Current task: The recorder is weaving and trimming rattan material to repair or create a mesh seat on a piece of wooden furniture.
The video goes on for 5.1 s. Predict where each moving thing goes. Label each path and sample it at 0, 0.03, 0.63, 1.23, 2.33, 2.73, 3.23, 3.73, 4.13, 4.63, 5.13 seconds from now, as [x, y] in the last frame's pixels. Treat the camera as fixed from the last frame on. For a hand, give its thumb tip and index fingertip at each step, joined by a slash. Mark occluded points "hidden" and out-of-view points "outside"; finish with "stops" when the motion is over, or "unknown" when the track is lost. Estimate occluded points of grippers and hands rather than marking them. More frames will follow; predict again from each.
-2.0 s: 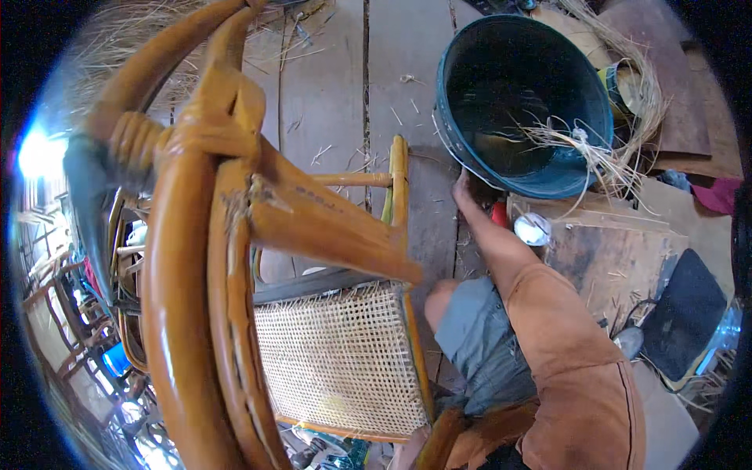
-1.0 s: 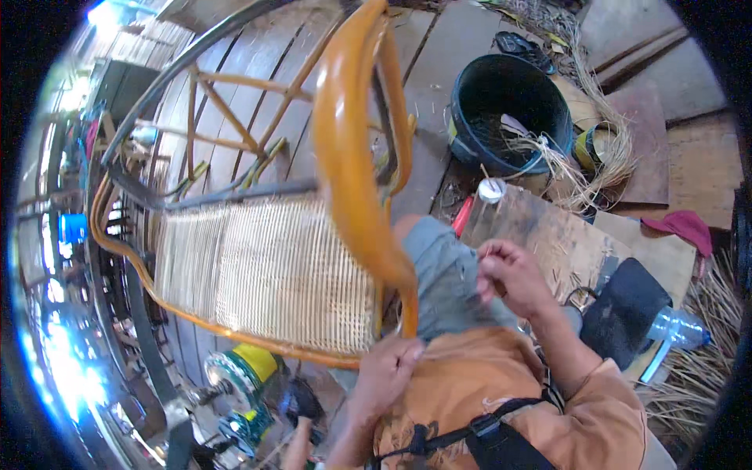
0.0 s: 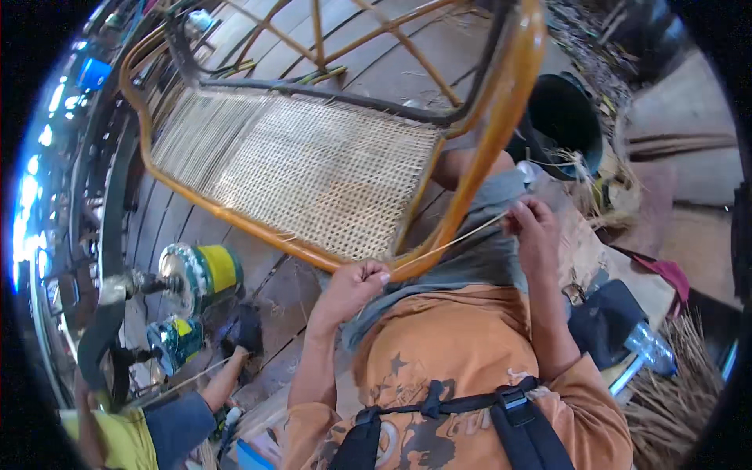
thin rattan strand: [449, 243] [445, 241] [373, 168] [349, 201] hidden hidden hidden hidden hidden hidden hidden
long thin rattan strand: hidden hidden hidden hidden hidden [274, 306] [292, 313] [298, 318] [295, 288] [312, 281] [288, 298]
left hand: [382, 276]/[385, 277] [375, 274]/[378, 275] [372, 179]/[368, 179] [286, 235]/[281, 241] [433, 291]/[423, 298] [411, 303]/[408, 311] [313, 349]/[312, 352] [323, 354]/[324, 355] [358, 332]/[359, 332] [288, 350]/[288, 350] [261, 391]/[263, 393]
right hand: [518, 205]/[514, 207] [517, 207]/[511, 210] [382, 158]/[376, 156] [427, 173]/[431, 174] [526, 340]/[527, 345] [536, 330]/[536, 333] [564, 308]/[560, 307] [532, 281]/[547, 277] [335, 303]/[332, 299] [391, 184]/[390, 183] [392, 140]/[391, 137]

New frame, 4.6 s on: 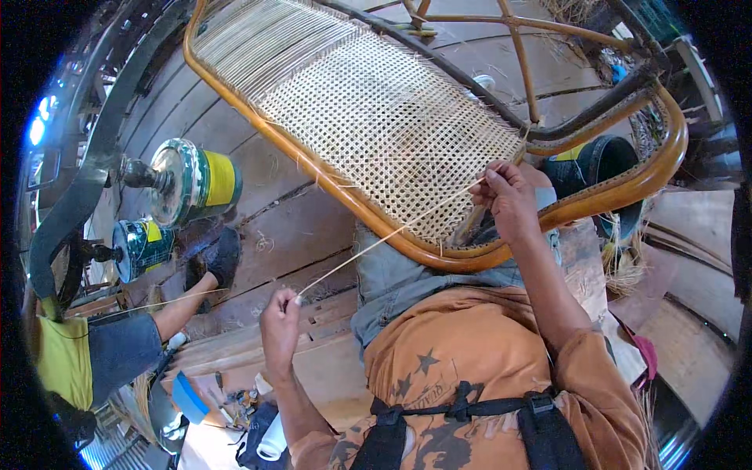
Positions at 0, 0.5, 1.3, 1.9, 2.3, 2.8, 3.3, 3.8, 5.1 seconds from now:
tied bundle of rattan strips: [616, 229] [616, 229] [616, 229] [616, 229] [616, 231] [620, 244] [609, 235] [610, 196] [610, 196]
long thin rattan strand: [388, 237] [335, 245] [265, 275] hidden hidden hidden hidden hidden hidden
pale rattan strand: hidden hidden hidden hidden hidden [596, 256] [552, 256] hidden [457, 162]
small black-handled knife: hidden hidden hidden hidden hidden hidden hidden [555, 292] [357, 201]
left hand: [295, 300]/[293, 300] [232, 331]/[231, 333] [260, 343]/[262, 346] [398, 237]/[391, 240] [505, 282]/[493, 279] [579, 270]/[573, 263] [527, 279]/[516, 275] [505, 269]/[493, 270] [401, 157]/[395, 170]
right hand: [490, 171]/[488, 168] [507, 130]/[506, 126] [487, 262]/[479, 256] [555, 261]/[548, 264] [607, 222]/[600, 223] [585, 260]/[580, 258] [599, 236]/[592, 248] [564, 249]/[554, 247] [517, 164]/[510, 170]

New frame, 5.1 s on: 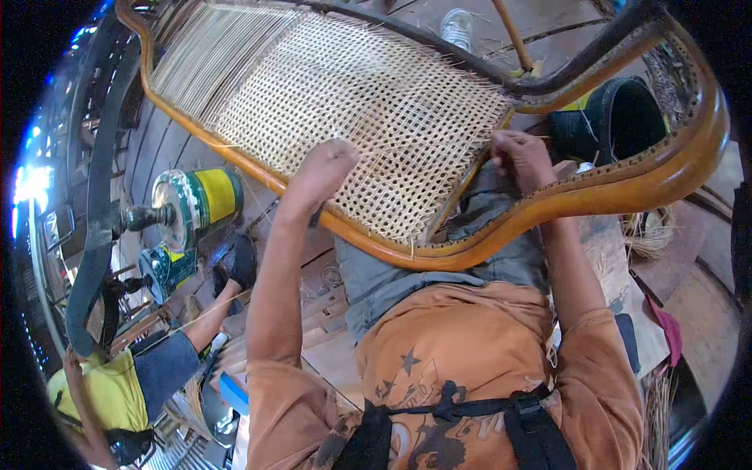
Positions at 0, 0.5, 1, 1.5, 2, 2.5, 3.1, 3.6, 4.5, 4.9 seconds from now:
pale rattan strand: [423, 143] [394, 167] [386, 174] [409, 168] [419, 181] [423, 180] [507, 111] [475, 129] [478, 133] [476, 152]
small black-handled knife: [317, 214] [289, 179] [285, 183] [286, 202] [288, 215] [289, 213] [499, 103] [465, 105] [411, 113] [393, 119]
left hand: [355, 155]/[354, 168] [305, 182]/[296, 191] [296, 187]/[291, 197] [306, 200]/[302, 206] [316, 208]/[314, 213] [318, 210]/[314, 215] [499, 115]/[488, 116] [445, 133]/[427, 144] [454, 134]/[451, 133] [439, 144]/[440, 147]
right hand: [501, 130]/[495, 139] [488, 141]/[488, 147] [490, 141]/[491, 147] [532, 138]/[529, 144] [540, 151]/[540, 154] [544, 150]/[543, 154] [514, 115]/[512, 101] [528, 127]/[526, 123] [471, 148]/[479, 150] [487, 156]/[486, 150]

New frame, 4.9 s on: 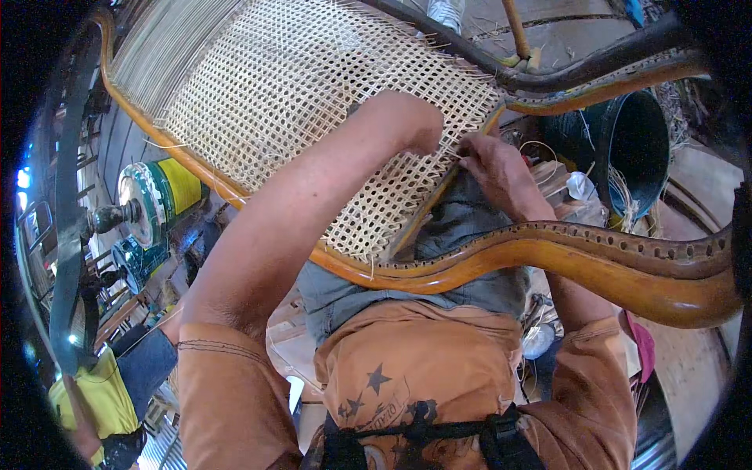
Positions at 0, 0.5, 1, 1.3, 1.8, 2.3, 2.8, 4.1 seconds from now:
pale rattan strand: [454, 154] [418, 145] [439, 148] [429, 148] [412, 149] [395, 151] [420, 149] hidden
small black-handled knife: [356, 112] [258, 122] [337, 119] [372, 107] [351, 118] [268, 134] [314, 128] [343, 126]
left hand: [409, 143]/[412, 144] [359, 140]/[340, 128] [402, 137]/[395, 136] [426, 140]/[423, 140] [420, 142]/[411, 137] [344, 146]/[336, 141] [383, 140]/[377, 139] [405, 146]/[402, 146]
right hand: [467, 160]/[466, 151] [462, 125]/[464, 115] [452, 150]/[458, 149] [461, 151]/[460, 149] [448, 152]/[450, 146] [447, 144]/[446, 139] [433, 153]/[440, 148] [438, 164]/[437, 156]

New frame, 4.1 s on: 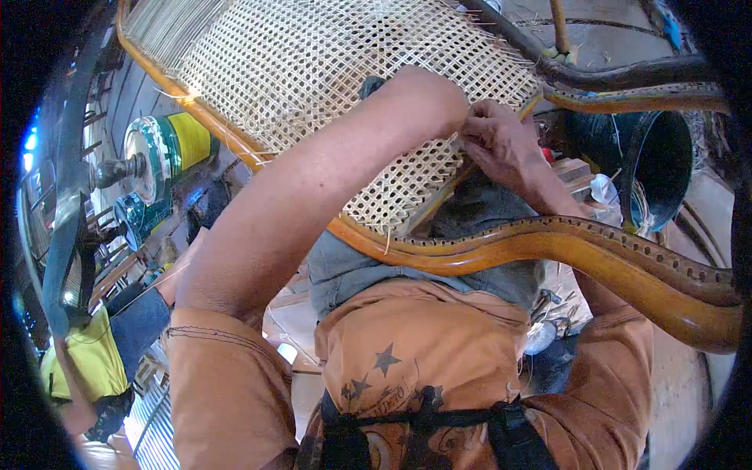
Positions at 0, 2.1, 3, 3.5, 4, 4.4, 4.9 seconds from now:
pale rattan strand: hidden hidden [433, 124] [491, 142] [512, 138] [452, 126] [400, 125]
small black-handled knife: [374, 88] [413, 69] [386, 114] [406, 110] [415, 128] [341, 144] [259, 171]
left hand: [438, 117]/[434, 118] [456, 118]/[459, 115] [380, 113]/[352, 108] [412, 119]/[404, 115] [453, 121]/[456, 126] [351, 129]/[334, 138] [284, 129]/[276, 142]
right hand: [468, 142]/[469, 133] [469, 127]/[478, 127] [486, 126]/[496, 120] [513, 162]/[510, 151] [568, 164]/[570, 161] [546, 131]/[543, 125] [501, 131]/[505, 129]

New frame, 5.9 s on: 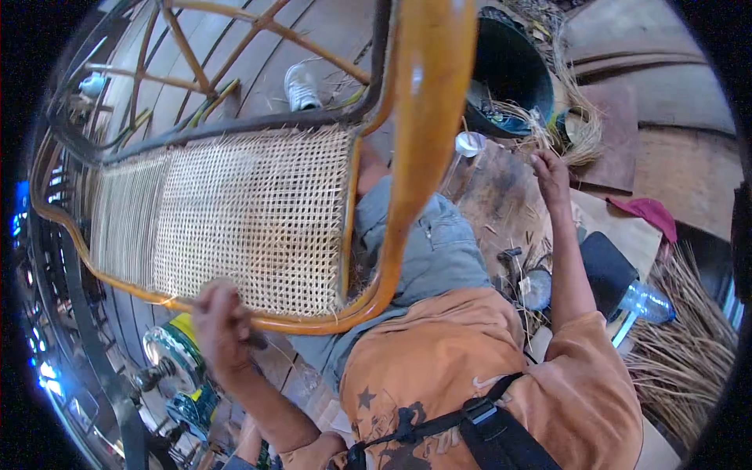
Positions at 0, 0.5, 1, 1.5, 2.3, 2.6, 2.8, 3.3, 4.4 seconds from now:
small black-handled knife: [247, 335] [343, 264] [310, 244] [333, 188] [327, 199] [328, 198] [330, 199] [325, 206] [339, 179]
thin wooden glue stick: hidden hidden hidden hidden [378, 184] [374, 186] [370, 187] [388, 173] hidden
left hand: [221, 286]/[226, 287] [357, 234]/[358, 238] [328, 209]/[330, 219] [341, 194]/[348, 192] [350, 196]/[351, 203] [349, 194]/[351, 201] [350, 196]/[351, 204] [349, 192]/[348, 203] [345, 192]/[346, 198]
right hand: [533, 157]/[532, 156] [460, 124]/[472, 125] [484, 132]/[485, 127] [529, 143]/[509, 139] [398, 179]/[395, 179] [398, 183]/[392, 182] [396, 186]/[390, 184] [414, 176]/[410, 173] [507, 162]/[507, 154]

